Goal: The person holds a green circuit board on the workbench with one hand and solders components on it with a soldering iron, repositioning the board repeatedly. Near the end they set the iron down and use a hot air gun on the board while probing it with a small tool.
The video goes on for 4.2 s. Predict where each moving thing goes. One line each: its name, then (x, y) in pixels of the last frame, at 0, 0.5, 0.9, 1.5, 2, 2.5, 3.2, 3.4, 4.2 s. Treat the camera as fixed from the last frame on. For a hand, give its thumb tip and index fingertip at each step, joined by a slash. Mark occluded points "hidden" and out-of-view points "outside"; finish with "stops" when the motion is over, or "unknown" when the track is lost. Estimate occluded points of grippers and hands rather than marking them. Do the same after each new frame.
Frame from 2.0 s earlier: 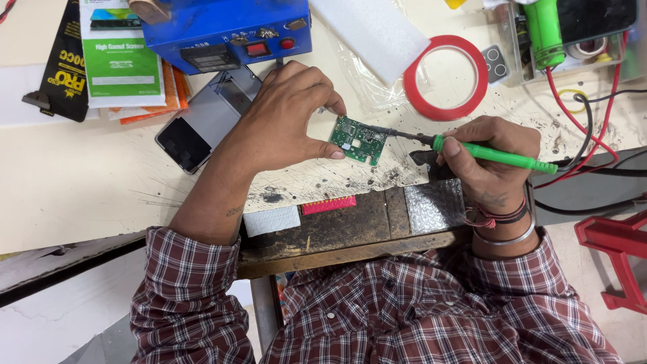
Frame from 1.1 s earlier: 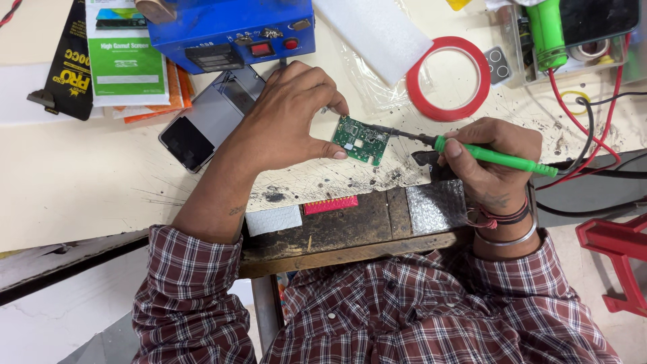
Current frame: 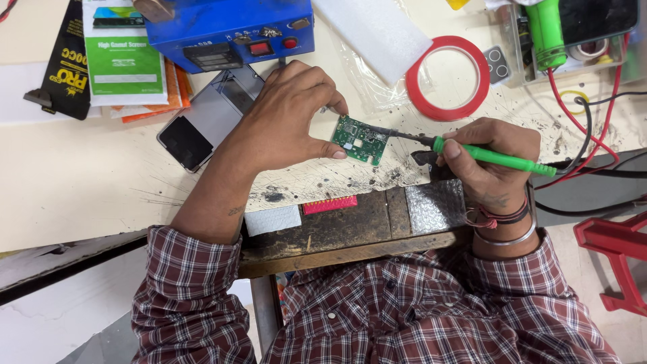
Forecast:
green-handled soldering iron: (466, 151) (468, 149) (469, 148) (467, 148) (466, 150) (470, 150) (469, 149) (464, 142) (457, 138)
right hand: (447, 138)/(454, 141) (452, 136)/(459, 143) (454, 134)/(460, 140) (451, 136)/(457, 142) (449, 138)/(456, 142) (453, 136)/(459, 142) (453, 132)/(460, 140) (447, 133)/(453, 137) (440, 128)/(444, 132)

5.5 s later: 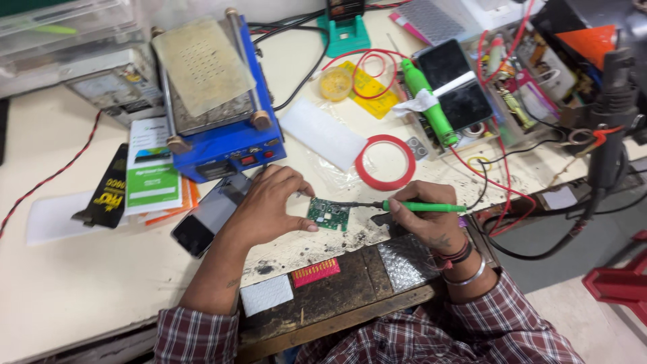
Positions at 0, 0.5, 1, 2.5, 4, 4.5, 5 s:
green-handled soldering iron: (402, 206) (402, 206) (398, 206) (421, 210) stops
right hand: (392, 202)/(395, 204) (391, 202)/(396, 205) (387, 204)/(392, 205) (406, 204)/(414, 206) stops

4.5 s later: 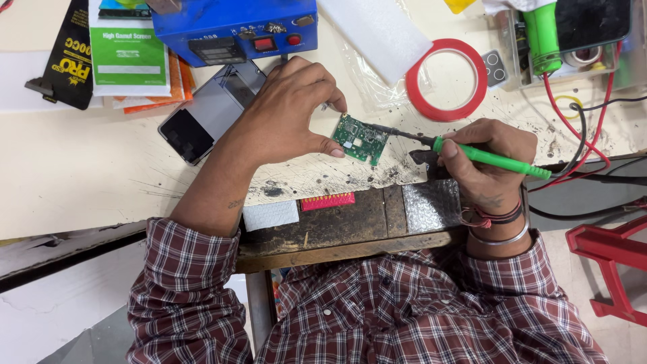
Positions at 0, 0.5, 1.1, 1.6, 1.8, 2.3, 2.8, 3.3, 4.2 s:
green-handled soldering iron: (463, 151) (464, 151) (464, 153) (468, 154) (466, 154) (470, 154) (473, 155) stops
right hand: (447, 139)/(455, 142) (448, 136)/(456, 143) (447, 140)/(455, 144) (450, 139)/(461, 145) (449, 139)/(458, 145) (453, 139)/(464, 146) (457, 138)/(467, 149) stops

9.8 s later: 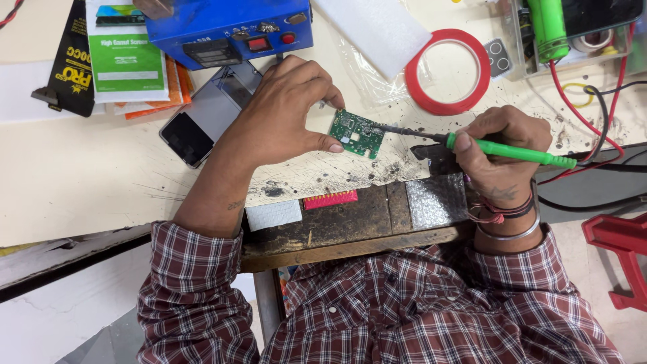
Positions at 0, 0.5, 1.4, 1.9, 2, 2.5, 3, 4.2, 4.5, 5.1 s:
green-handled soldering iron: (478, 146) (482, 148) (483, 149) (484, 148) (483, 148) (482, 147) (482, 148) (515, 166) (609, 238) outside
left hand: (336, 160)/(338, 109) (336, 161)/(338, 109) (337, 160)/(338, 111) (337, 159)/(338, 110) (336, 159)/(337, 110) (336, 159)/(337, 110) (336, 158)/(337, 109) (330, 141)/(343, 96) (321, 132)/(334, 84) (322, 122)/(332, 78)
right hand: (461, 131)/(472, 141) (463, 132)/(474, 140) (465, 132)/(476, 142) (470, 131)/(477, 141) (467, 131)/(475, 141) (469, 129)/(479, 141) (468, 131)/(478, 142) (516, 173)/(520, 158) (611, 249)/(602, 223) outside

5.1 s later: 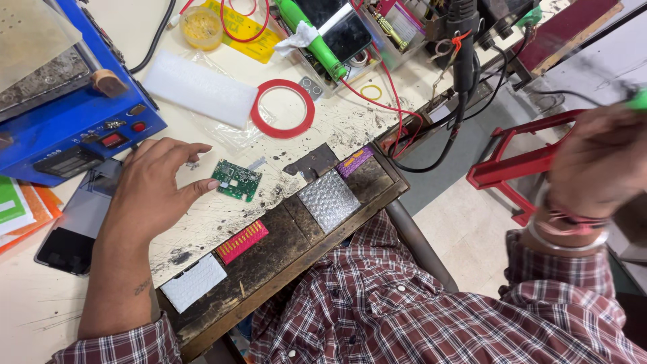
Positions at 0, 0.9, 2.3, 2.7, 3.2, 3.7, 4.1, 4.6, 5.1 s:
green-handled soldering iron: (637, 99) hidden (626, 113) (625, 66) hidden hidden hidden hidden hidden
right hand: (634, 120)/(610, 127) outside (636, 130)/(616, 124) outside/(616, 51) unknown

